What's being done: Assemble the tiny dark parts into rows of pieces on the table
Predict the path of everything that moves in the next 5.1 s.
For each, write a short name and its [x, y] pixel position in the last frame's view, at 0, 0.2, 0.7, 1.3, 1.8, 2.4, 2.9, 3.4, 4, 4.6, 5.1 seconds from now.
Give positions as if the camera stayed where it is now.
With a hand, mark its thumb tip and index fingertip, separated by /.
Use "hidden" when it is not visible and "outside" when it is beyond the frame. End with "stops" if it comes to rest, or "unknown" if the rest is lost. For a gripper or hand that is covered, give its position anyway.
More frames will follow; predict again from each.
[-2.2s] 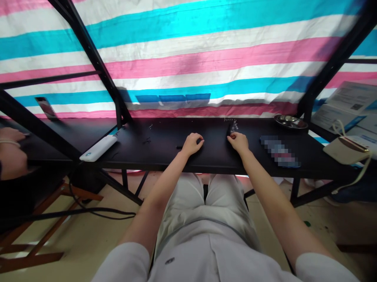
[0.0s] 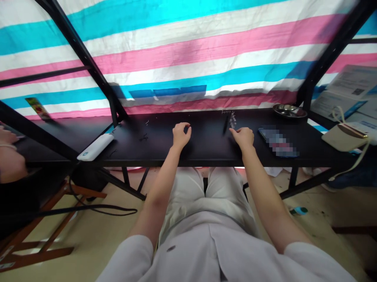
small clear tube: hidden hidden [235, 127] [204, 129] [202, 133] [201, 133] [200, 133] [200, 134] [201, 134] [219, 131] [232, 133]
left hand: [189, 129]/[190, 126] [182, 135]/[181, 129] [179, 142]/[178, 141] [200, 132]/[200, 130] [201, 133]/[199, 131] [200, 132]/[198, 131] [199, 128]/[197, 133] [198, 127]/[194, 135] [200, 131]/[198, 131] [201, 129]/[197, 129] [226, 133]/[224, 132]
right hand: [231, 130]/[235, 133] [233, 129]/[236, 133] [235, 125]/[235, 130] [203, 126]/[206, 135] [204, 131]/[206, 136] [203, 133]/[204, 135] [204, 133]/[203, 134] [202, 136]/[201, 134] [203, 136]/[201, 134] [218, 135]/[217, 135] [231, 133]/[232, 134]

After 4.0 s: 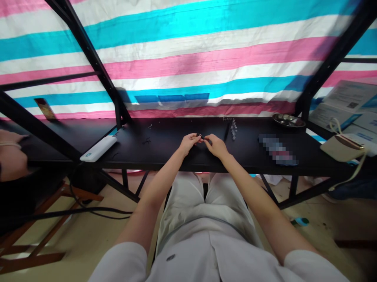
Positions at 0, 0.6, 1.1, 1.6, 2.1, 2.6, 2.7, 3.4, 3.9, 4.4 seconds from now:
small clear tube: [203, 139] [221, 137] [233, 139] [234, 139] hidden hidden hidden [222, 138] [206, 132] [206, 133]
thin black insert: hidden hidden hidden hidden hidden [226, 136] [226, 135] [212, 133] [197, 130] [197, 130]
left hand: [202, 136]/[201, 136] [204, 134]/[200, 135] [227, 139]/[225, 138] [227, 141]/[225, 140] [228, 141]/[225, 139] [228, 141]/[225, 135] [228, 140]/[226, 133] [211, 133]/[212, 131] [197, 131]/[196, 129] [197, 130]/[198, 129]
right hand: [205, 141]/[203, 139] [220, 141]/[219, 140] [232, 139]/[233, 140] [232, 141]/[234, 141] [231, 141]/[235, 140] [231, 141]/[235, 141] [231, 141]/[235, 141] [223, 144]/[223, 144] [207, 137]/[208, 137] [208, 138]/[208, 138]

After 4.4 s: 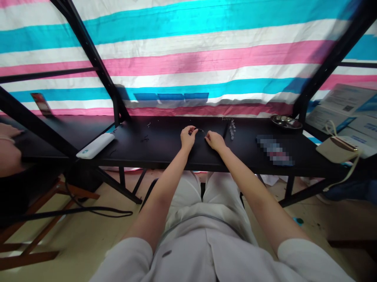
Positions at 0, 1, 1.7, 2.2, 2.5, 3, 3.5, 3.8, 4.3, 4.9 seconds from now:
small clear tube: [204, 133] [205, 134] [205, 134] [204, 133] [203, 133] [195, 129] [171, 127] stops
thin black insert: [196, 129] [202, 132] [204, 133] [203, 131] [203, 131] [195, 127] [171, 125] stops
left hand: [196, 130]/[196, 128] [201, 132]/[203, 131] [203, 134]/[204, 133] [203, 134]/[203, 131] [205, 136]/[204, 137] [199, 133]/[197, 134] [173, 130]/[172, 131] [174, 132]/[172, 131] [186, 140]/[185, 131] [220, 139]/[221, 128]
right hand: [206, 138]/[207, 138] [207, 137]/[207, 138] [205, 137]/[207, 138] [204, 137]/[206, 138] [204, 138]/[205, 139] [203, 138]/[204, 137] [204, 138]/[203, 138] [203, 138]/[203, 138] [221, 138]/[221, 143] [231, 139]/[234, 137]

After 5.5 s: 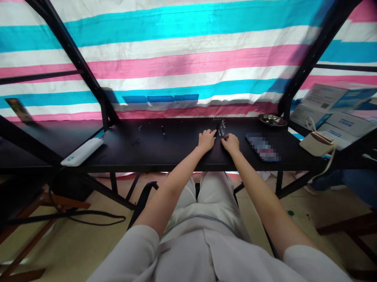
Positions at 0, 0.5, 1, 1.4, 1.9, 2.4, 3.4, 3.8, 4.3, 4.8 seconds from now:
small clear tube: [223, 136] [220, 135] [219, 135] [218, 136] [210, 131] [200, 133] [199, 135] [182, 131] [170, 131] [170, 130]
thin black insert: [216, 133] [202, 133] [196, 134] [196, 134] [196, 134] [190, 130] [195, 135] [182, 130] [170, 129] [169, 128]
left hand: [215, 138]/[216, 131] [202, 134]/[202, 133] [196, 134]/[196, 133] [196, 134]/[196, 134] [194, 133]/[194, 132] [189, 130]/[189, 130] [201, 135]/[199, 137] [186, 134]/[184, 135] [172, 135]/[171, 135] [172, 134]/[170, 135]
right hand: [222, 139]/[225, 138] [218, 138]/[219, 135] [219, 138]/[218, 137] [219, 139]/[221, 140] [213, 135]/[213, 135] [205, 136]/[204, 135] [202, 137]/[200, 137] [203, 136]/[201, 135] [203, 136]/[201, 135] [219, 129]/[216, 128]

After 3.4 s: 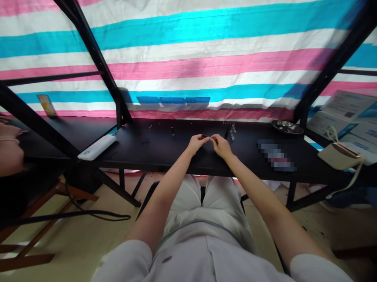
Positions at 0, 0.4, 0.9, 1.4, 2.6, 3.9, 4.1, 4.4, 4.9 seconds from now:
small clear tube: [209, 138] [192, 133] [180, 132] [180, 131] [180, 133] [180, 133] [180, 133] [180, 133] hidden
thin black insert: [205, 137] [192, 131] [180, 130] stops
small clear tube: hidden hidden hidden hidden [232, 137] [208, 137] [208, 137] [208, 138] [203, 136]
thin black insert: hidden hidden hidden hidden [199, 134] [202, 135] [203, 134] [206, 137] [203, 134]
left hand: [211, 138]/[209, 140] [195, 136]/[193, 136] [182, 136]/[181, 136] [181, 135]/[179, 136] [199, 136]/[201, 133] [201, 134]/[201, 134] [201, 135]/[202, 133] [205, 138]/[205, 137] [186, 129]/[188, 130]
right hand: [212, 139]/[210, 139] [213, 139]/[210, 137] [213, 139]/[211, 138] [230, 133]/[227, 131] [231, 139]/[233, 138] [211, 140]/[211, 139] [211, 140]/[211, 139] [209, 139]/[209, 139] [202, 140]/[202, 139]

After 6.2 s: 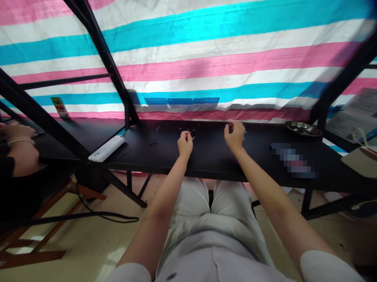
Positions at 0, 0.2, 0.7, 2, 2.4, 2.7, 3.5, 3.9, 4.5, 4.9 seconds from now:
small tube with dark insert: hidden hidden [245, 133] [238, 134] [236, 136] [212, 139] [210, 139] [210, 138] [212, 141] [211, 142]
left hand: [189, 134]/[191, 134] [191, 136]/[193, 135] [191, 136]/[193, 135] [192, 137]/[194, 136] [194, 137]/[196, 136] [207, 144]/[211, 138] [207, 140]/[208, 137] [208, 141]/[209, 137] [210, 143]/[210, 141] [211, 145]/[210, 142]
right hand: [228, 127]/[227, 124] [246, 128]/[251, 126] [245, 131]/[248, 132] [237, 137]/[238, 133] [235, 137]/[235, 136] [214, 143]/[214, 144] [213, 140]/[211, 132] [213, 140]/[211, 134] [214, 142]/[210, 134] [212, 146]/[208, 141]

